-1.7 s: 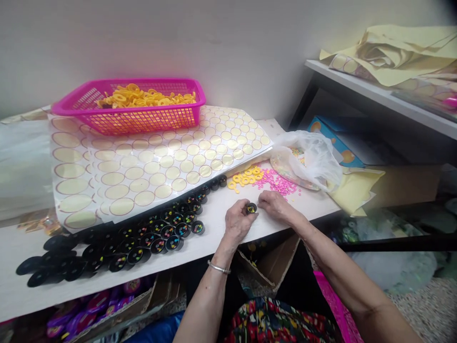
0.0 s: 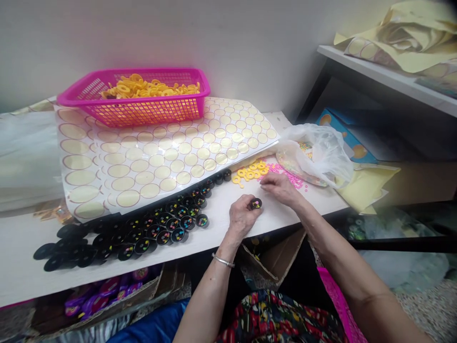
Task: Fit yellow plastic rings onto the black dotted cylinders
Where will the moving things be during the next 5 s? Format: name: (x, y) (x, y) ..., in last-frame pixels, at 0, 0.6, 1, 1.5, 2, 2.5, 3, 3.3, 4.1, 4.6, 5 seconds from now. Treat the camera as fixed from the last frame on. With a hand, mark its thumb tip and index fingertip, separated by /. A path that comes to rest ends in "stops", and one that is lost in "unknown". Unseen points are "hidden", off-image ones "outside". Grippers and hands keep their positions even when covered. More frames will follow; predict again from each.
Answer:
black dotted cylinder: (256, 204) (256, 205) (255, 205) (259, 206) (257, 197) (254, 193) hidden hidden (277, 241) (278, 253) hidden
yellow plastic ring with tab: hidden (254, 167) (262, 208) (260, 203) (257, 194) (255, 190) (254, 193) (252, 193) (277, 239) (279, 250) (281, 252)
left hand: (260, 210)/(259, 202) (260, 211)/(257, 203) (253, 206)/(252, 204) (257, 198)/(253, 203) (255, 191)/(252, 196) (252, 186)/(254, 189) (251, 184)/(253, 190) (251, 184)/(246, 184) (285, 251)/(282, 229) (287, 267)/(288, 242) (286, 264)/(289, 249)
right hand: (263, 187)/(261, 188) (254, 171)/(253, 174) (263, 210)/(261, 206) (259, 208)/(259, 206) (258, 199)/(254, 199) (257, 184)/(251, 190) (254, 182)/(251, 190) (254, 182)/(252, 190) (279, 219)/(268, 222) (285, 256)/(272, 244) (282, 268)/(273, 247)

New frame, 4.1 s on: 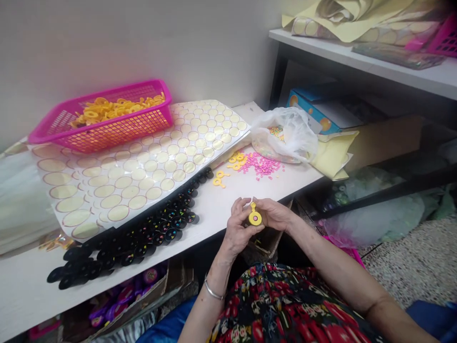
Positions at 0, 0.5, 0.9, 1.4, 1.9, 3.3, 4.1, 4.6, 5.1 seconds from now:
black dotted cylinder: (255, 220) (257, 229) hidden hidden hidden hidden hidden hidden hidden
yellow plastic ring with tab: (255, 218) (258, 226) (260, 228) hidden hidden hidden hidden hidden hidden
black dotted cylinder: (193, 218) (193, 218) (193, 218) hidden hidden (232, 201) stops
left hand: (263, 227)/(259, 209) (266, 239)/(265, 219) (266, 237)/(267, 224) (196, 207)/(197, 203) (196, 214)/(190, 208) (237, 205)/(233, 198) stops
right hand: (253, 201)/(247, 206) (259, 230)/(251, 223) (259, 240)/(252, 226) (260, 235)/(252, 229) (260, 179)/(259, 180) (248, 189)/(247, 192) (234, 198)/(232, 205) (231, 197)/(229, 201) (223, 186)/(224, 187)

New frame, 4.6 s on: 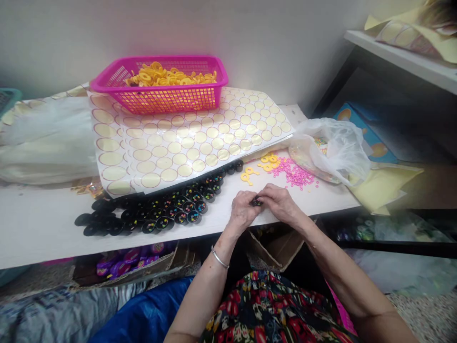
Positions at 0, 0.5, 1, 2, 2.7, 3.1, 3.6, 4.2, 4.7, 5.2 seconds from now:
black dotted cylinder: (256, 201) (257, 200) (259, 200) (264, 202) hidden hidden (263, 203) (264, 204) (266, 206) (269, 210)
yellow plastic ring with tab: hidden (244, 180) (246, 180) (264, 198) (261, 202) stops
left hand: (261, 205)/(261, 202) (259, 208)/(258, 201) (263, 208)/(255, 194) (261, 196)/(261, 197) (260, 197)/(261, 197) (260, 195)/(260, 196) (260, 196)/(260, 198) (267, 209)/(263, 197) (260, 196)/(261, 199) (262, 195)/(263, 201)
right hand: (262, 197)/(258, 201) (251, 182)/(251, 184) (246, 186)/(247, 182) (263, 203)/(262, 201) (263, 194)/(261, 200) (263, 193)/(260, 200) (263, 191)/(261, 199) (273, 214)/(268, 206) (270, 201)/(267, 202) (263, 196)/(264, 201)

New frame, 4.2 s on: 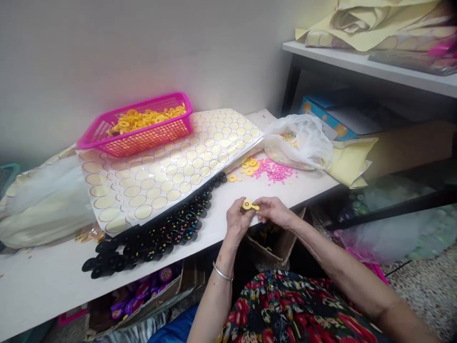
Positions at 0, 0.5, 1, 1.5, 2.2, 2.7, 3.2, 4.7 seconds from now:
yellow plastic ring with tab: (248, 204) (248, 205) (250, 206) (253, 210) (286, 242) (287, 247) (282, 249) hidden
left hand: (254, 211)/(249, 200) (244, 200)/(247, 203) (246, 199)/(249, 204) (262, 217)/(256, 209) (285, 244)/(288, 240) (286, 250)/(289, 247) (279, 251)/(284, 252) (241, 210)/(240, 206)
right hand: (258, 213)/(253, 207) (251, 203)/(251, 204) (247, 199)/(249, 204) (259, 196)/(259, 206) (290, 261)/(270, 229) (288, 265)/(275, 238) (281, 268)/(268, 244) (271, 241)/(267, 240)

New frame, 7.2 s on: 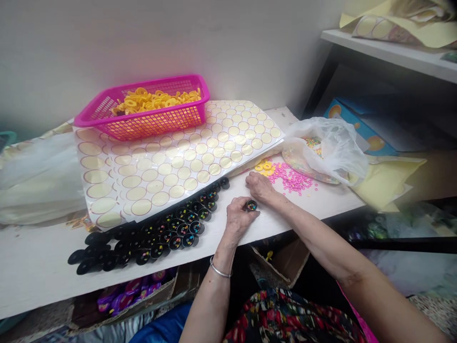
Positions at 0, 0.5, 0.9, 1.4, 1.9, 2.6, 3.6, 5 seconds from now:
yellow plastic ring with tab: hidden hidden hidden (264, 191) (261, 193) (257, 205) (252, 207) (253, 206)
left hand: (256, 212)/(254, 204) (257, 209)/(256, 206) (256, 210)/(256, 209) (257, 212)/(254, 203) (245, 210)/(246, 197) (252, 203)/(253, 203) (251, 200)/(254, 204) (251, 199)/(251, 203)
right hand: (249, 184)/(249, 186) (254, 204)/(254, 209) (253, 205)/(250, 209) (269, 202)/(272, 193) (261, 196)/(260, 189) (253, 207)/(251, 204) (253, 196)/(250, 206) (254, 193)/(253, 206)

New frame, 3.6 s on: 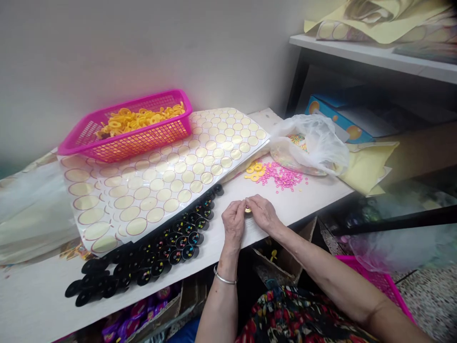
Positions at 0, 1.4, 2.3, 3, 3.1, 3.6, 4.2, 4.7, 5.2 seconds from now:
black dotted cylinder: hidden (248, 212) (249, 214) (293, 274) (306, 284) hidden hidden hidden hidden
yellow plastic ring with tab: (248, 210) (248, 209) (249, 211) (294, 272) (306, 282) (330, 287) (310, 277) hidden hidden
left hand: (245, 204)/(250, 206) (246, 202)/(247, 206) (259, 219)/(254, 208) (305, 280)/(300, 271) (312, 287)/(312, 279) (334, 293)/(336, 285) (315, 282)/(319, 282) unknown
right hand: (248, 199)/(246, 209) (248, 196)/(249, 208) (246, 200)/(252, 209) (324, 302)/(283, 249) (332, 319)/(288, 259) (338, 314)/(312, 269) (313, 294)/(294, 268) (280, 254)/(282, 251) (292, 240)/(284, 240)

